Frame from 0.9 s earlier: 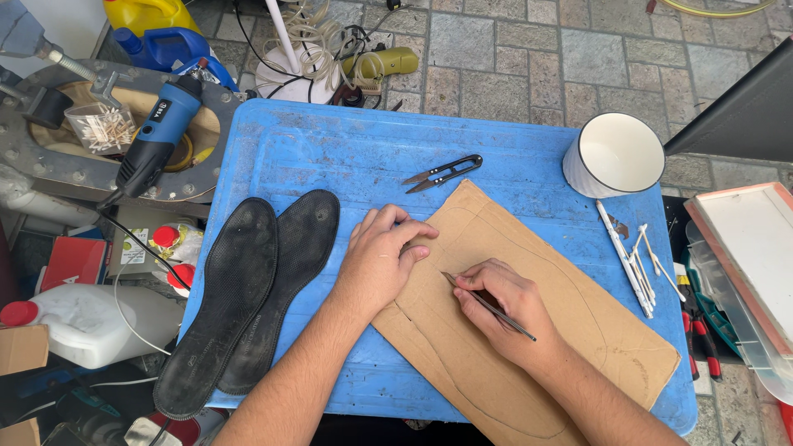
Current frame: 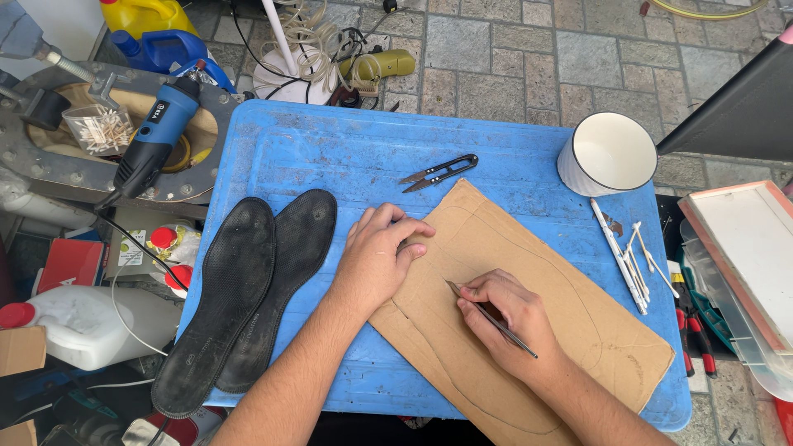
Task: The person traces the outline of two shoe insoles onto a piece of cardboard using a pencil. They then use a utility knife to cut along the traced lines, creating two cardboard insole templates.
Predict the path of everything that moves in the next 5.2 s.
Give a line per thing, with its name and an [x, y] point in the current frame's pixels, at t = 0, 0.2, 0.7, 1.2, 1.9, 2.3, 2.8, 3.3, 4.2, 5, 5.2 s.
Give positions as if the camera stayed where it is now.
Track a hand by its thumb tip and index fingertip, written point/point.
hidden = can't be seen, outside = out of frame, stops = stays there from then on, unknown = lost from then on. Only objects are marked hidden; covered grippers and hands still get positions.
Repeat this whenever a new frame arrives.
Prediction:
brown cardboard sheet: [511, 316] [511, 316] [511, 316] [511, 316] [510, 319] [502, 306] [506, 298] stops
slim metal craft knife: [492, 320] [493, 323] [503, 334] [509, 341] [523, 344] [521, 322] [523, 294] [521, 304] [529, 314] [542, 314] [546, 318]
left hand: [424, 251]/[430, 232] [423, 251]/[429, 232] [425, 251]/[429, 233] [426, 251]/[429, 233] [430, 275]/[391, 246] [418, 227]/[400, 214] [464, 268]/[470, 233] stops
right hand: [464, 305]/[468, 301] [465, 308]/[471, 304] [473, 319]/[479, 314] [479, 326]/[487, 326] [490, 338]/[494, 331] [489, 314]/[488, 303] [492, 284]/[492, 277] [492, 292]/[502, 290] [498, 301]/[508, 302] [512, 308]/[512, 301] [516, 312]/[515, 305]

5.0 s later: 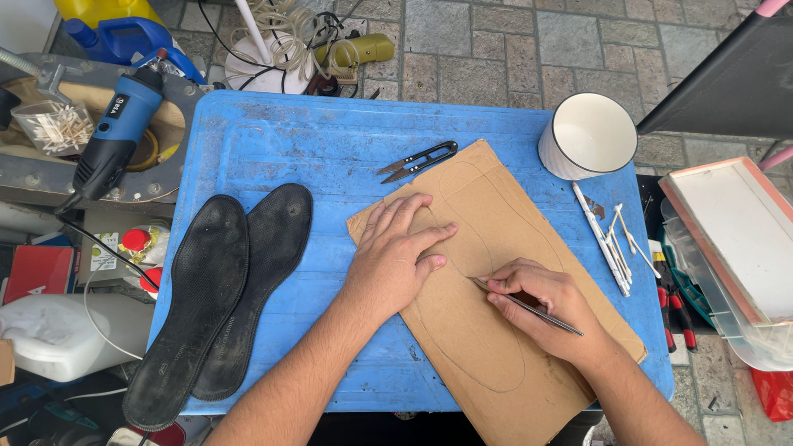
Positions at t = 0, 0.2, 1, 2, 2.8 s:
brown cardboard sheet: [492, 292] [492, 292] [492, 292] [500, 301] [441, 283]
slim metal craft knife: [525, 306] [529, 310] [546, 322] [558, 332] [510, 288]
left hand: [446, 265]/[454, 229] [447, 265]/[455, 229] [449, 266]/[456, 230] [445, 232]/[418, 183] [442, 296]/[445, 245]
right hand: [495, 301]/[494, 294] [499, 304]/[498, 297] [514, 316]/[511, 309] [523, 326]/[521, 317] [478, 302]/[476, 291]

